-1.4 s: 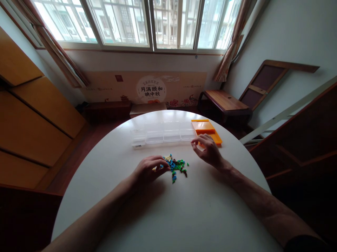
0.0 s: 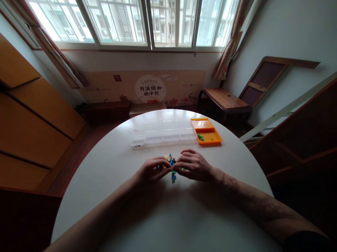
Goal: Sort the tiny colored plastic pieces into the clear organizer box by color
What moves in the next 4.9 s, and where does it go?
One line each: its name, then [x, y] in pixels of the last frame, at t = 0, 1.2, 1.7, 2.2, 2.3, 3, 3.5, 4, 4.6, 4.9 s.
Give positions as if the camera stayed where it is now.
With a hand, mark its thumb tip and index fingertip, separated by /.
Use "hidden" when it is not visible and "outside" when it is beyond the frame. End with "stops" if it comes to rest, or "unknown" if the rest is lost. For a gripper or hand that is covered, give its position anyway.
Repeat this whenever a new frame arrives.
tiny green plastic piece: [173, 168] [203, 135] hidden hidden hidden hidden hidden hidden hidden hidden
tiny green plastic piece: hidden hidden hidden [174, 166] [174, 166] [174, 165] [196, 139] hidden hidden hidden
left hand: [171, 171]/[171, 171] [173, 181]/[171, 181] [171, 167]/[170, 169] [173, 169]/[172, 169] [173, 169]/[172, 169] [173, 169]/[172, 168] [167, 171]/[168, 170] [166, 169]/[167, 170] stops
right hand: [175, 170]/[174, 169] [203, 134]/[204, 135] [187, 152]/[187, 153] [175, 169]/[176, 168] [174, 170]/[176, 168] [176, 169]/[176, 166] [197, 140]/[197, 141] [194, 146]/[193, 148] [180, 172]/[184, 167] [180, 171]/[182, 168]

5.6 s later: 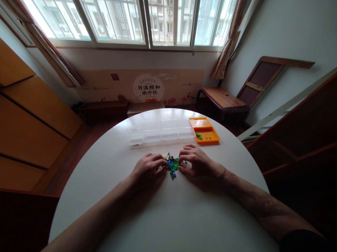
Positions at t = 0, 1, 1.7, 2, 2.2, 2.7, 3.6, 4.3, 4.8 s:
tiny green plastic piece: [185, 162] [185, 162] [185, 162] [185, 162] [185, 162] [185, 156] [197, 136] hidden hidden
tiny green plastic piece: hidden [178, 164] [203, 131] hidden hidden hidden hidden hidden hidden
left hand: [165, 166]/[166, 167] [166, 166]/[167, 167] [165, 167]/[166, 168] [165, 167]/[166, 167] [162, 167]/[164, 163] [161, 166]/[164, 161] [163, 168]/[166, 167] [162, 164]/[163, 165] [164, 164]/[163, 164]
right hand: [180, 168]/[182, 166] [179, 166]/[180, 167] [203, 133]/[204, 132] [190, 151]/[190, 153] [188, 163]/[188, 163] [188, 157]/[188, 159] [198, 137]/[198, 137] [192, 144]/[190, 144] [184, 156]/[180, 154]

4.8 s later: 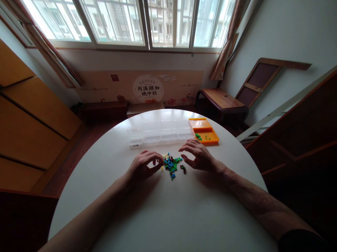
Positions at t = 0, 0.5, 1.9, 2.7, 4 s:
left hand: [163, 163]/[163, 164] [168, 165]/[167, 165] [168, 175]/[172, 174] [167, 166]/[167, 165] [165, 165]/[166, 164]
right hand: [183, 156]/[179, 154] [176, 169]/[174, 165] [199, 136]/[202, 136] [175, 166]/[176, 162] [189, 142]/[188, 144]

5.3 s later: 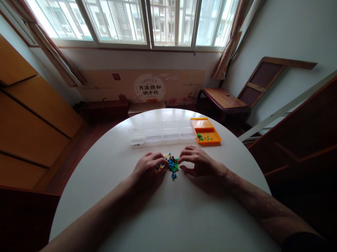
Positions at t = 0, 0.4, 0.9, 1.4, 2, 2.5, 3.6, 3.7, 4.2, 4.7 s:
tiny green plastic piece: hidden [178, 165] [201, 134] hidden hidden hidden hidden hidden hidden hidden
left hand: [166, 165]/[167, 166] [167, 163]/[167, 165] [166, 164]/[165, 164] [167, 164]/[168, 164] [172, 169]/[171, 168] [171, 167]/[170, 168] [156, 159]/[157, 157] stops
right hand: [181, 168]/[180, 167] [180, 166]/[178, 167] [202, 135]/[202, 136] [179, 163]/[177, 161] [176, 170]/[175, 167] [177, 168]/[175, 167] [177, 155]/[176, 155] [172, 156]/[172, 155] [170, 153]/[168, 154] [175, 154]/[173, 155]

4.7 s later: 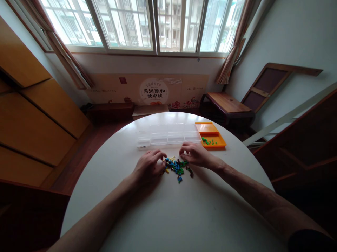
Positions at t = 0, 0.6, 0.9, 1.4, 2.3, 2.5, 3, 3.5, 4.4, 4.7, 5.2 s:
tiny blue plastic piece: [180, 155] [188, 136] hidden hidden [195, 138] stops
tiny blue plastic piece: hidden hidden hidden [190, 160] [200, 138] stops
tiny blue plastic piece: hidden hidden hidden hidden hidden hidden hidden hidden [187, 159] [188, 160] [196, 137]
left hand: [164, 161]/[165, 160] [164, 161]/[165, 160] [165, 161]/[166, 161] [168, 160]/[167, 160] [169, 160]/[168, 160] [169, 160]/[168, 160] [171, 166]/[171, 163] stops
right hand: [183, 156]/[181, 157] [192, 138]/[189, 138] [195, 141]/[192, 142] [191, 162]/[190, 163] [201, 139]/[199, 138] [196, 149]/[192, 149] [188, 163]/[185, 162] [187, 162]/[185, 162] [190, 162]/[187, 161] [190, 162]/[189, 163] [197, 137]/[197, 139]

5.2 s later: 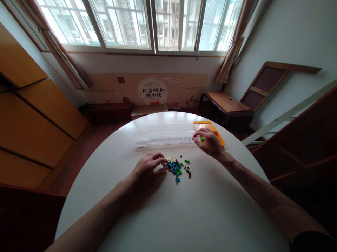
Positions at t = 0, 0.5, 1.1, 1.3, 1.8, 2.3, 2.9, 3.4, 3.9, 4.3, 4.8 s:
tiny blue plastic piece: hidden hidden hidden hidden hidden hidden [179, 161] [188, 135] hidden hidden hidden
left hand: [166, 167]/[167, 165] [166, 167]/[167, 165] [168, 168]/[170, 165] [170, 169]/[173, 167] [171, 171]/[174, 169] [170, 168]/[172, 166] [171, 171]/[173, 169] [169, 171]/[171, 171] [170, 171]/[172, 170] [170, 170]/[172, 169] [170, 166]/[172, 165]
right hand: [194, 138]/[194, 139] [189, 143]/[187, 144] [180, 168]/[176, 165] [179, 168]/[178, 166] [179, 168]/[177, 166] [179, 170]/[176, 166] [181, 162]/[179, 163] [190, 137]/[189, 136] [192, 147]/[188, 144] [193, 148]/[189, 147] [191, 152]/[188, 151]

